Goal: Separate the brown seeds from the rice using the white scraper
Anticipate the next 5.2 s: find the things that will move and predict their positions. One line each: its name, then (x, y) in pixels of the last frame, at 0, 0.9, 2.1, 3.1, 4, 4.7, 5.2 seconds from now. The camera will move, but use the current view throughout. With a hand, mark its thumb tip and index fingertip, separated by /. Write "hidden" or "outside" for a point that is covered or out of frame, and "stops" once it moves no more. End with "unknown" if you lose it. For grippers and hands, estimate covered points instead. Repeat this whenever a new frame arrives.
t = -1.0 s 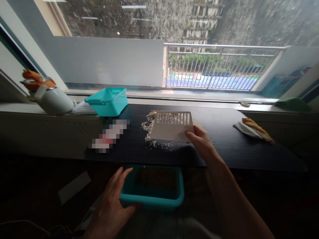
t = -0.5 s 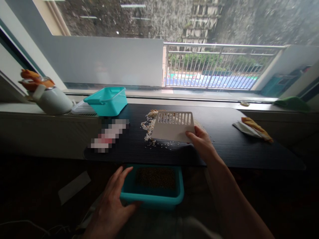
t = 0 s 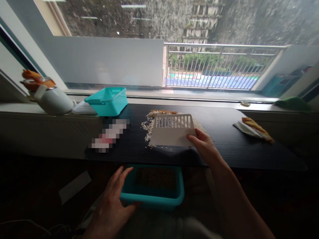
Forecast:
white slotted scraper: (172, 129) (170, 119) (157, 139) (164, 131) (159, 112) (147, 115) (154, 128)
teal tub with brown seeds: (153, 187) (153, 186) (139, 187) (156, 187) stops
left hand: (132, 194)/(131, 169) (132, 194)/(131, 169) (121, 191)/(114, 194) (136, 193)/(133, 196) (133, 195)/(132, 198) stops
right hand: (186, 135)/(185, 131) (181, 125)/(180, 121) (175, 143)/(171, 138) (176, 143)/(175, 141) (171, 119)/(168, 116) (158, 119)/(155, 118) (165, 125)/(161, 124)

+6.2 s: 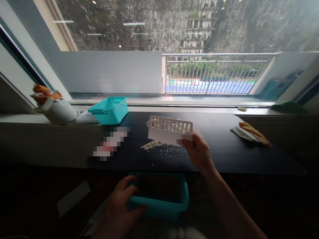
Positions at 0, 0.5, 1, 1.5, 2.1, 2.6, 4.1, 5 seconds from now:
white slotted scraper: (170, 131) (169, 135) (172, 132) (171, 133) (168, 131) (164, 134) (175, 130) (174, 127)
right hand: (183, 139)/(182, 135) (183, 140)/(181, 135) (184, 137)/(184, 129) (184, 136)/(183, 128) (181, 135)/(181, 127) (178, 136)/(177, 129) (186, 133)/(187, 129) (186, 130)/(186, 125)

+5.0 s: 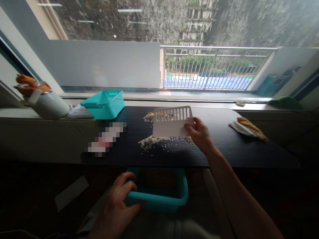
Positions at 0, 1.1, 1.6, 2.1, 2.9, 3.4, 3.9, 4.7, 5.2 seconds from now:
white slotted scraper: (172, 122) (170, 125) (170, 126) (175, 130) (182, 127) (181, 126) (182, 126) (181, 131) (181, 129)
right hand: (185, 125)/(185, 120) (183, 127)/(182, 122) (183, 127)/(182, 123) (187, 131)/(187, 125) (194, 130)/(196, 127) (192, 128)/(193, 124) (194, 129)/(194, 126) stops

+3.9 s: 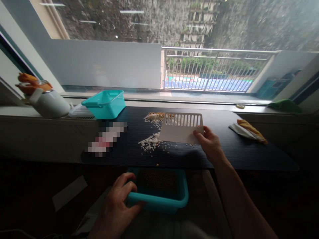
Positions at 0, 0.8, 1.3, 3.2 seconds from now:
white slotted scraper: (182, 127) (181, 132) (181, 131) (175, 154)
right hand: (194, 131)/(194, 127) (194, 134)/(194, 130) (193, 132)/(193, 129) (184, 153)/(187, 155)

